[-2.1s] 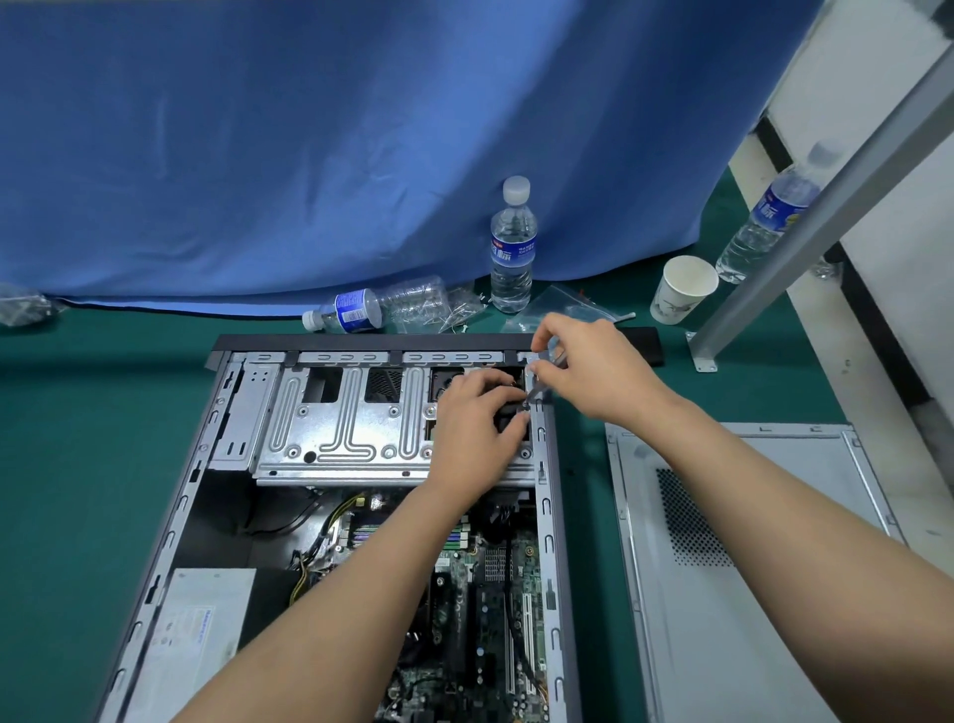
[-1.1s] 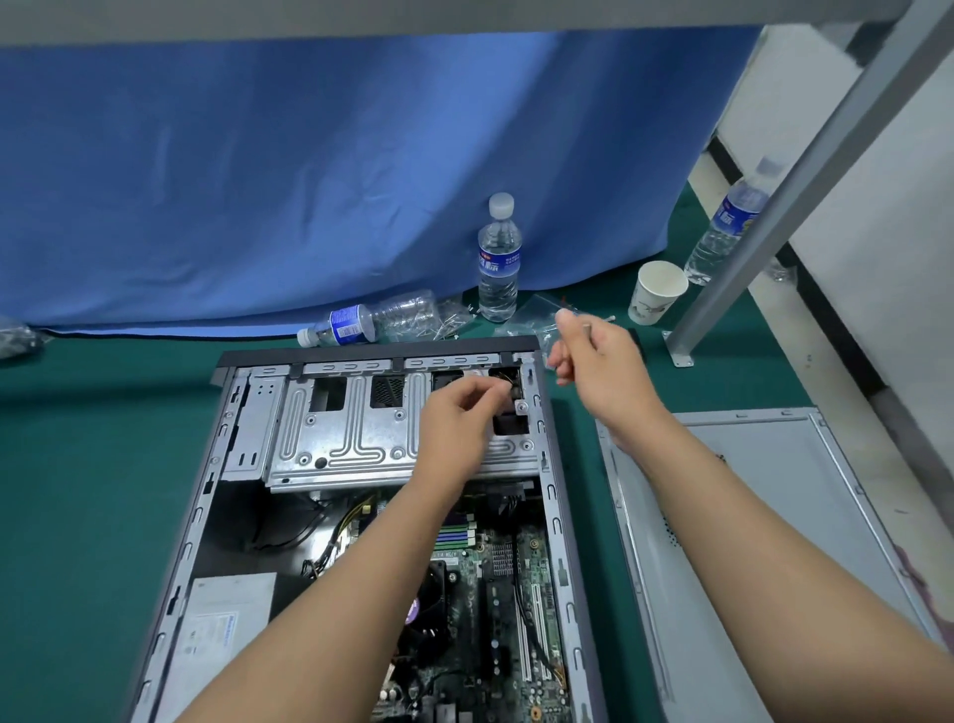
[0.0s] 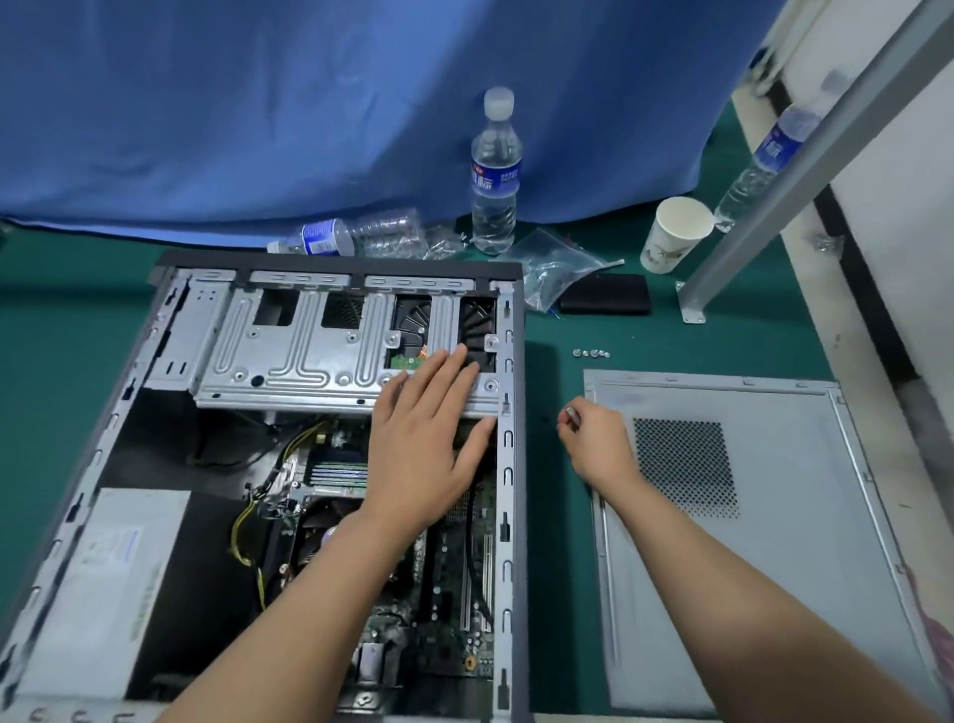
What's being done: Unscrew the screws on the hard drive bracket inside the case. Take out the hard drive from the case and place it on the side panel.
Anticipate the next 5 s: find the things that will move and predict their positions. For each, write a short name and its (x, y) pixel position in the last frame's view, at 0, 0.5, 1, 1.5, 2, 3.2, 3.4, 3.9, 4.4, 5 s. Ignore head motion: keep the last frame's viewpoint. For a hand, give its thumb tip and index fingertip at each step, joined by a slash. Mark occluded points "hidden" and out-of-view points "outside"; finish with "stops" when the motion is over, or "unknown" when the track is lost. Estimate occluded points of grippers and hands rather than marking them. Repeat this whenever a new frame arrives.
slim silver screwdriver: (572, 417) (592, 400) (621, 450) (614, 467) (608, 499) stops
left hand: (487, 410)/(471, 361) (485, 408)/(469, 361) (486, 411)/(471, 362) (487, 413)/(472, 361) (475, 396)/(483, 361) (467, 439)/(464, 459) (465, 441)/(456, 467) (462, 437)/(455, 462) (458, 500)/(440, 526) (450, 432)/(455, 443)
right hand: (567, 418)/(566, 425) (580, 388)/(578, 414) (629, 459)/(625, 448) (620, 471)/(618, 465) (610, 442)/(601, 444) (501, 405)/(472, 353) (497, 408)/(470, 351) (500, 413)/(476, 360) (507, 406)/(471, 357) (461, 423)/(469, 359)

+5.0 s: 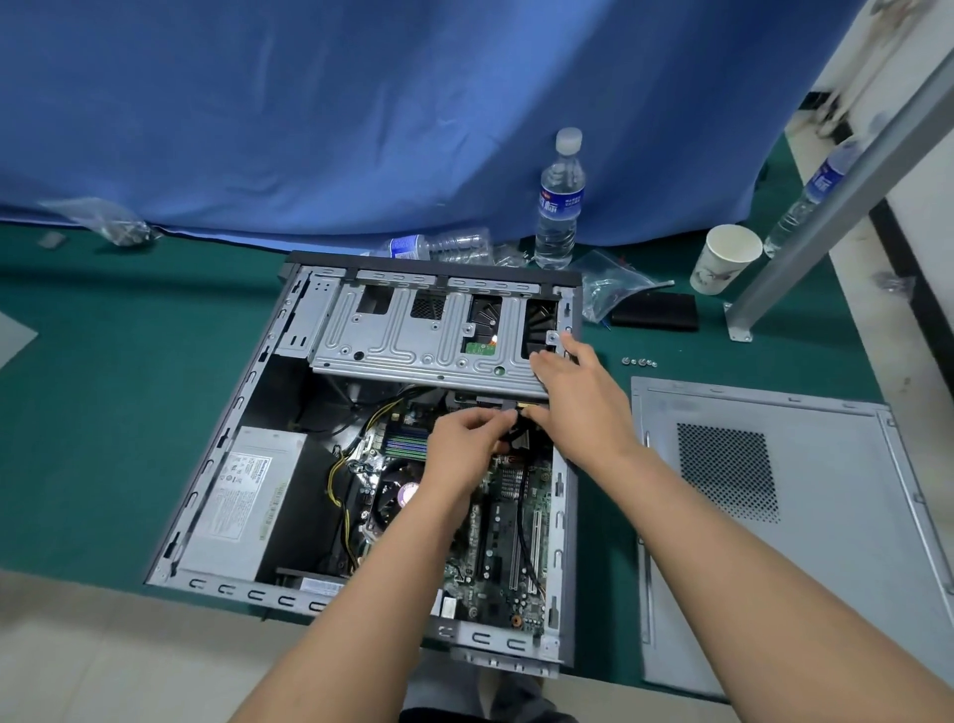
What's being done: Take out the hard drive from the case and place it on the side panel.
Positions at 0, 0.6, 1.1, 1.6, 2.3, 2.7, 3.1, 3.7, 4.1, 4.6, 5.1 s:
black hard drive with green circuit board: (502, 337) (502, 337) (502, 337) (503, 340) (494, 422) (472, 443) (430, 432) (563, 341) (699, 378) (730, 428) (723, 426)
left hand: (514, 408)/(517, 418) (515, 426)/(523, 446) (501, 460)/(499, 450) (513, 393)/(501, 401) (506, 448)/(500, 450) (461, 477)/(460, 478) (371, 423)/(361, 436) (499, 332)/(484, 328) (658, 333)/(643, 346) (681, 387)/(700, 402) (684, 390)/(723, 406)
right hand: (522, 402)/(532, 350) (526, 396)/(534, 343) (524, 396)/(531, 343) (555, 382)/(569, 338) (556, 382)/(569, 340) (556, 383)/(566, 344) (541, 387)/(541, 370) (652, 330)/(644, 321) (784, 374)/(777, 372) (797, 427)/(783, 416) (776, 424)/(774, 412)

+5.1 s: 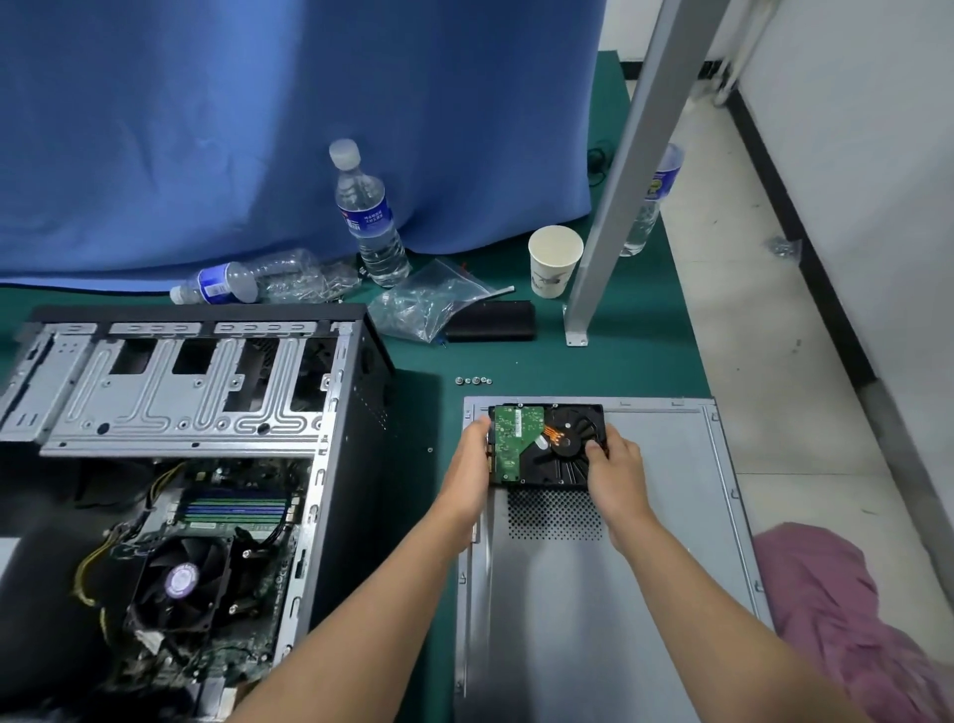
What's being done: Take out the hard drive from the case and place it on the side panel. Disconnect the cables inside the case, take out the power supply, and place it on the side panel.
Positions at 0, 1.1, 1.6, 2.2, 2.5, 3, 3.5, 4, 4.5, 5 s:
left hand: (487, 418)/(522, 433) (196, 529)/(197, 533) (244, 523)/(243, 479) (230, 516)/(252, 483) (218, 510)/(245, 497) (215, 511)/(250, 482) (215, 512)/(249, 483) (215, 511)/(250, 479) (227, 509)/(249, 480) (229, 507)/(249, 478)
right hand: (594, 438)/(601, 421) (238, 505)/(215, 528) (243, 483)/(252, 479) (283, 475)/(272, 440) (290, 462)/(296, 440) (293, 455)/(294, 453) (298, 460)/(295, 448) stops

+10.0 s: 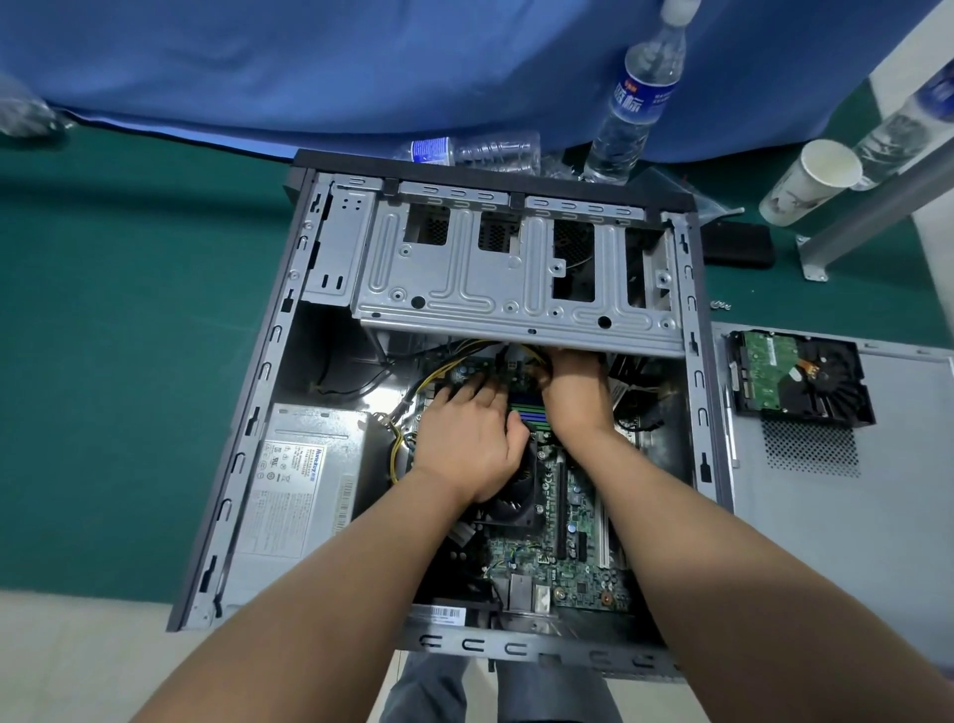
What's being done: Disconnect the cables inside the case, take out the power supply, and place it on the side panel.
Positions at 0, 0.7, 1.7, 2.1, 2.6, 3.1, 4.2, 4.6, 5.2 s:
yellow and black power cables: (426, 380) (426, 380) (426, 380) (426, 380) (426, 380) (426, 380) (429, 379) (431, 378) (428, 359)
left hand: (513, 407)/(502, 380) (513, 408)/(501, 382) (513, 408)/(502, 380) (513, 408)/(502, 380) (512, 407)/(502, 377) (513, 409)/(501, 378) (512, 407)/(501, 380) (513, 410)/(501, 383) (513, 408)/(499, 407)
right hand: (550, 364)/(543, 348) (552, 365)/(535, 337) (556, 367)/(534, 342) (552, 367)/(530, 339) (553, 364)/(537, 349) (554, 370)/(534, 349) (556, 363)/(541, 343) (556, 364)/(544, 341) (554, 377)/(555, 372)

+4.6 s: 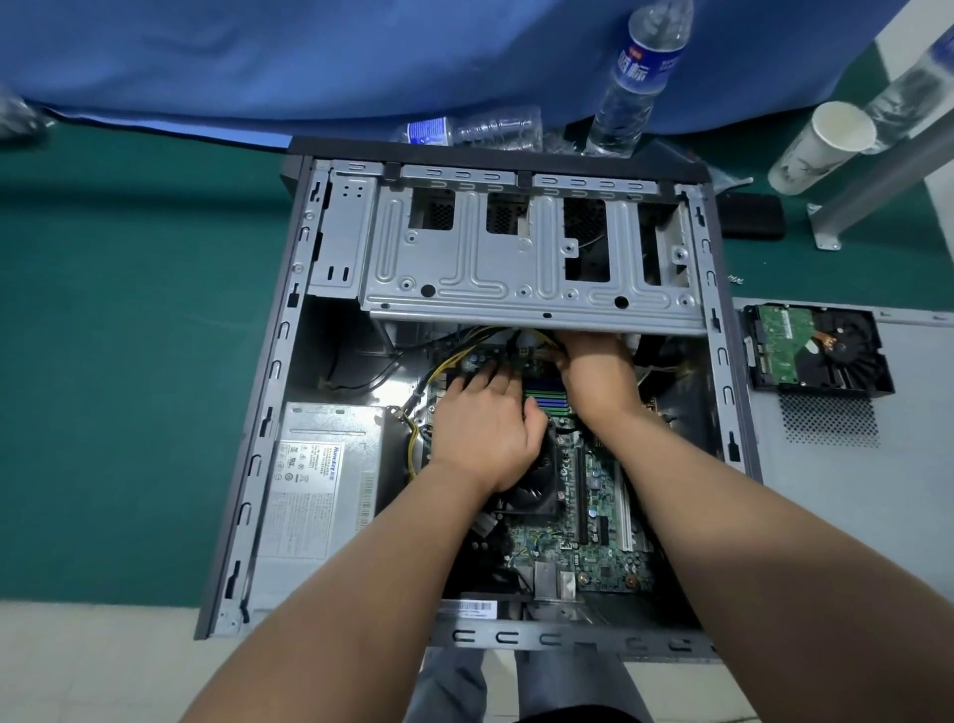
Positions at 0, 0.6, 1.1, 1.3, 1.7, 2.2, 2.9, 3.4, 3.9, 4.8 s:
silver power supply: (322, 492) (322, 492) (322, 492) (322, 492) (322, 492) (322, 492) (322, 492) (322, 492) (287, 593) (297, 548)
yellow and black power cables: (441, 367) (438, 347) (444, 353) (443, 355) (439, 357) (446, 361) (460, 367) (438, 406) (414, 443) (414, 443)
left hand: (528, 395)/(513, 369) (528, 394)/(512, 393) (497, 442)/(507, 422) (423, 482)/(437, 477) (425, 512)/(412, 499) (446, 506)/(426, 508) (488, 477)/(460, 467) (393, 486)/(404, 418) (336, 630)/(314, 484) (282, 571)/(296, 487)
right hand: (568, 346)/(554, 323) (567, 360)/(568, 355) (531, 493)/(536, 380) (504, 530)/(502, 398) (506, 513)/(498, 399) (506, 511)/(499, 399) (498, 514)/(478, 417) (412, 528)/(408, 452) (317, 637)/(367, 472) (305, 604)/(361, 470)

